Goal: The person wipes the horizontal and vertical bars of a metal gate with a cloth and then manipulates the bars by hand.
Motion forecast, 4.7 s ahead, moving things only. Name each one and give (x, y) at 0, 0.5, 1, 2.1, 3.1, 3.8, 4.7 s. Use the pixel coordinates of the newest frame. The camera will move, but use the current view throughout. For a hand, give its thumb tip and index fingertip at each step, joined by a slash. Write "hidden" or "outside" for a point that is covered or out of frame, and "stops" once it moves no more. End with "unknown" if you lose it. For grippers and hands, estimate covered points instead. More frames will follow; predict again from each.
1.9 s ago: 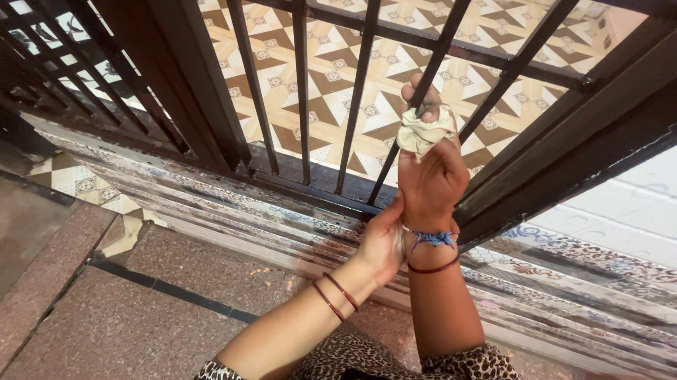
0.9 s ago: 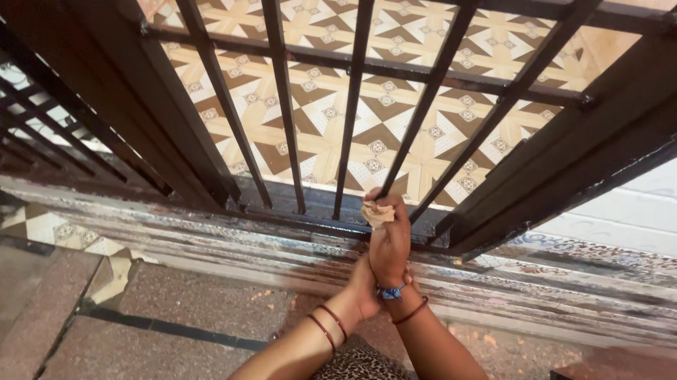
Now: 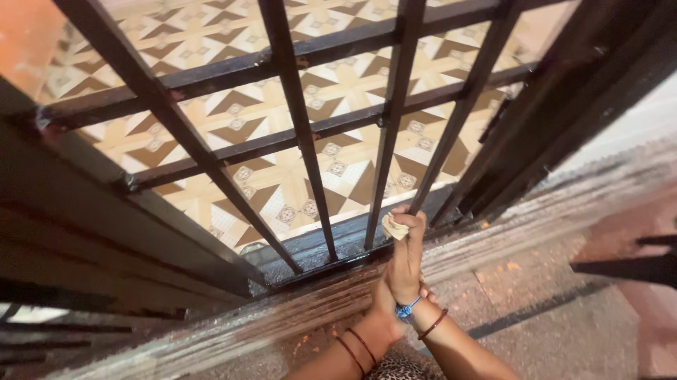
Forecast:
small pale cream cloth: (396, 226) (448, 231) (429, 214) (388, 218) (360, 242) (341, 241) (297, 256)
left hand: (395, 258)/(418, 278) (360, 286)/(373, 286) (251, 278)/(231, 234) (181, 198)/(233, 217) (188, 200)/(234, 218) (184, 206)/(236, 221) (190, 206)/(238, 220)
right hand: (399, 238)/(394, 221) (449, 238)/(449, 226) (442, 228)/(441, 215) (400, 233)/(401, 224) (364, 251)/(366, 247) (335, 265)/(326, 239) (308, 280)/(292, 245)

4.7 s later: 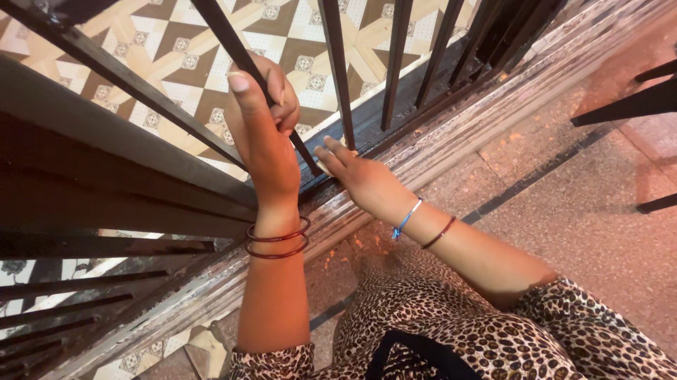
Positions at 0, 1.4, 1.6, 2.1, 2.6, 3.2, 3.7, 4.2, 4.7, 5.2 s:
small pale cream cloth: (330, 158) hidden hidden (356, 109) (444, 53) hidden hidden hidden hidden hidden
left hand: (227, 83)/(278, 104) (238, 87)/(281, 107) (241, 85)/(282, 106) (245, 84)/(278, 107) (241, 84)/(273, 107) (233, 104)/(265, 126) (221, 116)/(255, 136) (254, 98)/(279, 113) (257, 90)/(287, 109) (234, 91)/(270, 112)
right hand: (349, 179)/(322, 149) (311, 206)/(306, 193) (299, 197)/(293, 184) (343, 150)/(335, 124) (421, 93)/(421, 61) (419, 99)/(412, 75) (391, 92)/(382, 60) (333, 145)/(324, 112) (301, 201)/(287, 186) (371, 158)/(349, 135)

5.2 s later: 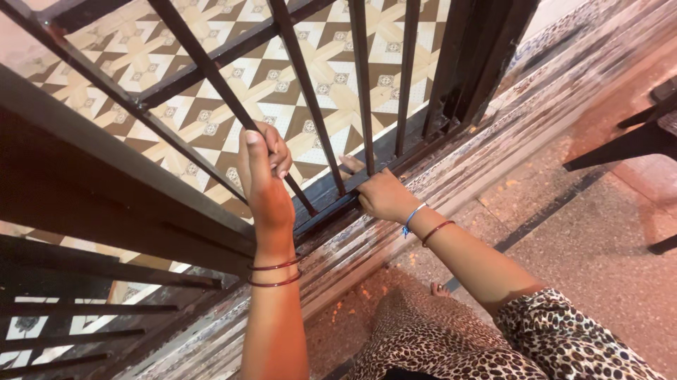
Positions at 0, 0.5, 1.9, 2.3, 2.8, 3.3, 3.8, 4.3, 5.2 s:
small pale cream cloth: hidden hidden hidden (380, 138) (410, 131) (369, 150) hidden hidden hidden
left hand: (246, 131)/(272, 148) (257, 134)/(283, 150) (258, 139)/(282, 155) (248, 141)/(270, 155) (243, 153)/(267, 166) (234, 159)/(252, 175) (253, 154)/(263, 173) (256, 157)/(262, 172) (251, 158)/(257, 175)
right hand: (362, 194)/(343, 175) (377, 169)/(360, 139) (304, 244)/(304, 194) (367, 177)/(362, 149) (394, 159)/(392, 134) (362, 189)/(351, 159) (299, 270)/(275, 234) (278, 273)/(253, 231) (299, 244)/(289, 198)

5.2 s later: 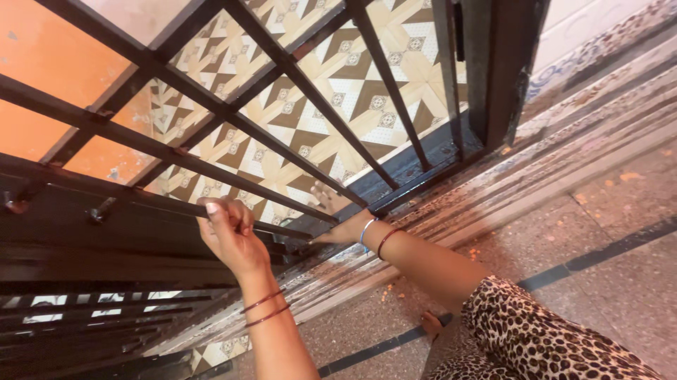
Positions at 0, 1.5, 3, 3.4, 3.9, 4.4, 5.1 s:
small pale cream cloth: hidden (360, 171) (329, 190) hidden hidden hidden (328, 193)
right hand: (316, 243)/(312, 197) (351, 210)/(339, 183) (326, 227)/(319, 212) (355, 191)/(343, 171) (400, 160)/(395, 141) (394, 168)/(400, 146) (314, 245)/(305, 216)

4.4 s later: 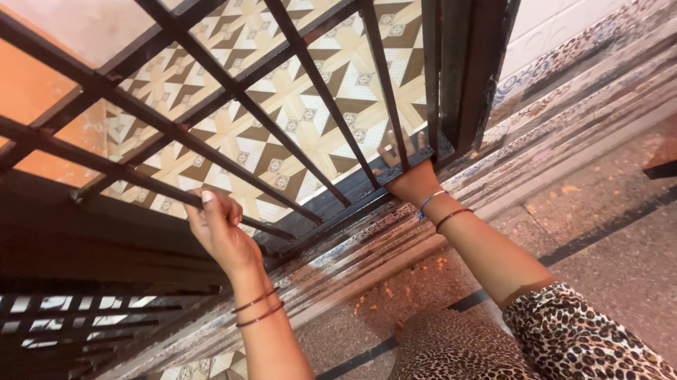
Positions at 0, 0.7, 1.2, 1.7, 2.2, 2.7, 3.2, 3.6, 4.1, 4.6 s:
small pale cream cloth: hidden (311, 194) (315, 194) (318, 195) (322, 195) (355, 169) hidden hidden hidden hidden
left hand: (205, 191)/(213, 197) (208, 190)/(216, 202) (218, 190)/(225, 200) (217, 193)/(223, 203) (211, 192)/(216, 198) (213, 192)/(218, 198) (210, 191)/(215, 196) (218, 191)/(224, 199) (214, 203)/(220, 206) (231, 203)/(240, 203)
right hand: (376, 170)/(381, 149) (297, 247)/(288, 218) (293, 241)/(272, 222) (295, 239)/(281, 221) (317, 229)/(308, 205) (351, 207)/(341, 175) (377, 175)/(374, 153) (386, 184)/(368, 155) (288, 257)/(283, 213) (297, 254)/(302, 240)

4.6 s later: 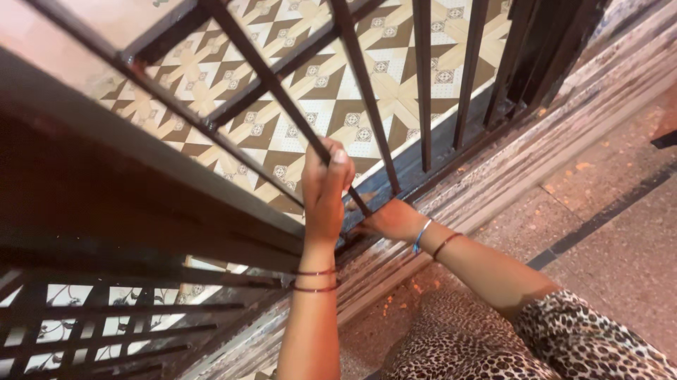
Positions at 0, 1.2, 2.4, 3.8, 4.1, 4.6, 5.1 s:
small pale cream cloth: hidden (427, 42) (438, 161) (459, 134) (484, 137) outside (506, 61)
left hand: (338, 154)/(341, 158) (341, 161)/(337, 163) (338, 155)/(336, 161) (345, 156)/(344, 160) (342, 157)/(339, 157) (339, 159)/(333, 166) (331, 159)/(332, 177)
right hand: (358, 235)/(359, 221) (397, 16)/outside (424, 152)/(444, 145) (442, 123)/(459, 121) (468, 124)/(484, 126) outside (492, 51)/(476, 63)

